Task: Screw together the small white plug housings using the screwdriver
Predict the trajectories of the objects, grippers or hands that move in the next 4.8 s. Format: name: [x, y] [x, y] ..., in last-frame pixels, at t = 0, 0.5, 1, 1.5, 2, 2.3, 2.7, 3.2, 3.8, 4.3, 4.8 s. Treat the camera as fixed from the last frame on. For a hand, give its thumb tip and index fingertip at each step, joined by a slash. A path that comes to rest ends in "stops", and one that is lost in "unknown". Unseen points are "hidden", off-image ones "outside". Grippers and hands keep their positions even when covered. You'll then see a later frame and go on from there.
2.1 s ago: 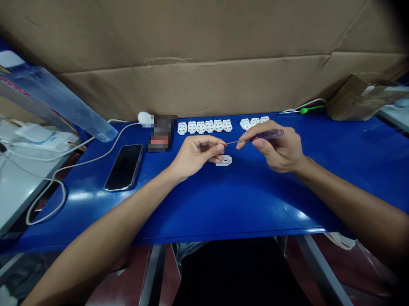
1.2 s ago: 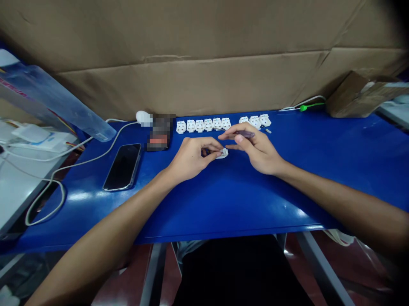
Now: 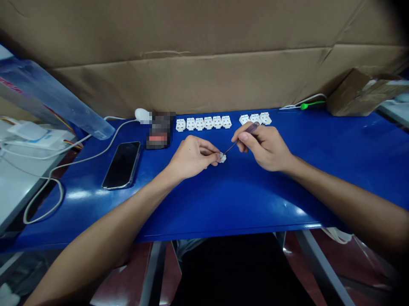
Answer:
screwdriver with purple handle: [242, 137] [239, 139] [238, 140] [236, 142] [232, 145] [228, 141] [222, 134] [224, 134] [228, 135] stops
left hand: [220, 157]/[223, 157] [224, 158]/[225, 158] [224, 160]/[223, 156] [220, 162]/[221, 157] [215, 159]/[218, 158] [213, 152]/[216, 153] [213, 153]/[217, 156] [216, 155]/[219, 158] [218, 156]/[222, 158] stops
right hand: [240, 134]/[234, 143] [236, 136]/[235, 149] [234, 138]/[235, 150] [231, 142]/[236, 155] [227, 149]/[226, 155] [222, 142]/[228, 153] [214, 131]/[220, 142] [211, 142]/[212, 132] [230, 138]/[214, 122] [228, 138]/[213, 123] [225, 137]/[217, 124]

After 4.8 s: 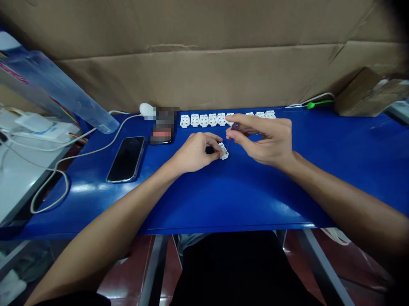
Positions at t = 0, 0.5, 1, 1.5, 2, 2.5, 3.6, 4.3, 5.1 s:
right hand: [230, 134]/[223, 120] [229, 132]/[224, 123] [230, 135]/[219, 122] [233, 134]/[219, 117] [232, 136]/[215, 122] [232, 134]/[216, 121] [231, 136]/[213, 123] stops

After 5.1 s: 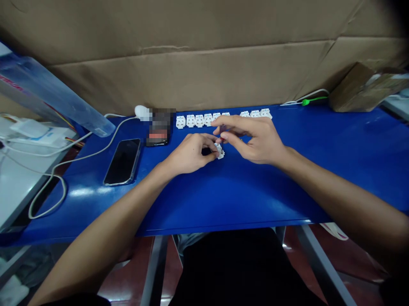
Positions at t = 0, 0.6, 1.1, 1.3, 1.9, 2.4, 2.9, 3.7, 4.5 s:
screwdriver with purple handle: [223, 135] [224, 134] [222, 135] [224, 134] [224, 136] [223, 136] [225, 136] [261, 109] [252, 121]
left hand: [218, 154]/[220, 158] [216, 154]/[220, 159] [217, 154]/[219, 158] [218, 158]/[220, 160] [219, 159]/[220, 159] [218, 156]/[220, 158] [220, 157]/[222, 158] [223, 159]/[223, 141] [225, 153]/[224, 143]
right hand: [225, 136]/[209, 125] [228, 135]/[211, 124] [224, 136]/[214, 127] [225, 136]/[215, 125] [225, 140]/[212, 129] [223, 139]/[210, 129] [221, 136]/[216, 123] [254, 109]/[259, 94] [249, 119]/[255, 103]

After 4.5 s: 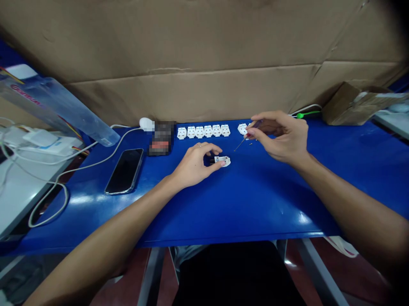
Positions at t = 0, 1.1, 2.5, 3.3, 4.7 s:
screwdriver with purple handle: [249, 134] [242, 142] [237, 143] stops
left hand: [224, 163]/[223, 154] [228, 161]/[228, 161] [225, 167]/[229, 167] stops
right hand: [246, 133]/[251, 119] [242, 144]/[244, 121] [233, 148]/[233, 125] [230, 153]/[230, 124] [231, 146]/[226, 133]

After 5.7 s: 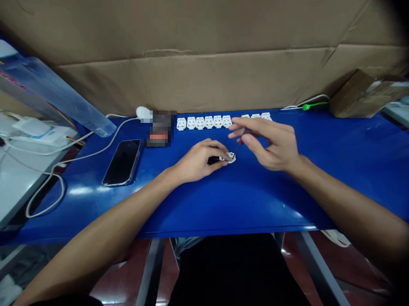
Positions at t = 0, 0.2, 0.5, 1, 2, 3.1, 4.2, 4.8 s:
screwdriver with purple handle: [242, 139] [243, 139] [242, 138] [243, 138] [240, 139] [236, 140] [249, 134] hidden
left hand: [228, 163]/[234, 162] [228, 163]/[234, 162] [228, 163]/[234, 162] [228, 163]/[234, 162] [227, 162]/[233, 162] [227, 161]/[232, 163] [222, 158]/[234, 143] [218, 153]/[222, 138]
right hand: [239, 140]/[229, 122] [237, 138]/[236, 126] [239, 139]/[231, 127] [237, 139]/[232, 127] [237, 139]/[232, 129] [236, 145]/[223, 134] [241, 131]/[239, 128] [236, 161]/[226, 148]

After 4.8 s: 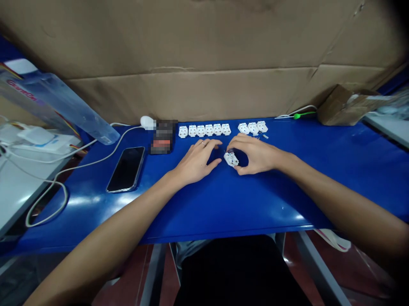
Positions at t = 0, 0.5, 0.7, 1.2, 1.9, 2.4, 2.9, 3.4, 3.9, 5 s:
screwdriver with purple handle: hidden hidden hidden hidden hidden [280, 108] [266, 122] [261, 124] [251, 135] [302, 97]
small white plug housing: [231, 159] [237, 126] [234, 129] stops
small white plug housing: [243, 128] [243, 128] [243, 128] [243, 127] [239, 141] [236, 158] [233, 158] [230, 158] stops
left hand: [219, 159]/[222, 145] [220, 160]/[224, 145] [220, 160]/[225, 145] [220, 160]/[224, 145] [220, 160]/[224, 140] [225, 166]/[237, 160] [223, 165]/[234, 161] [225, 158]/[228, 151] [228, 156]/[228, 156] [230, 146]/[230, 144]
right hand: [236, 166]/[227, 154] [240, 134]/[236, 124] [238, 134]/[233, 125] [245, 130]/[239, 121] [245, 147]/[232, 135] [279, 106]/[272, 106] [268, 115]/[263, 118] [269, 115]/[263, 118] [262, 130]/[252, 128] [324, 85]/[310, 84]

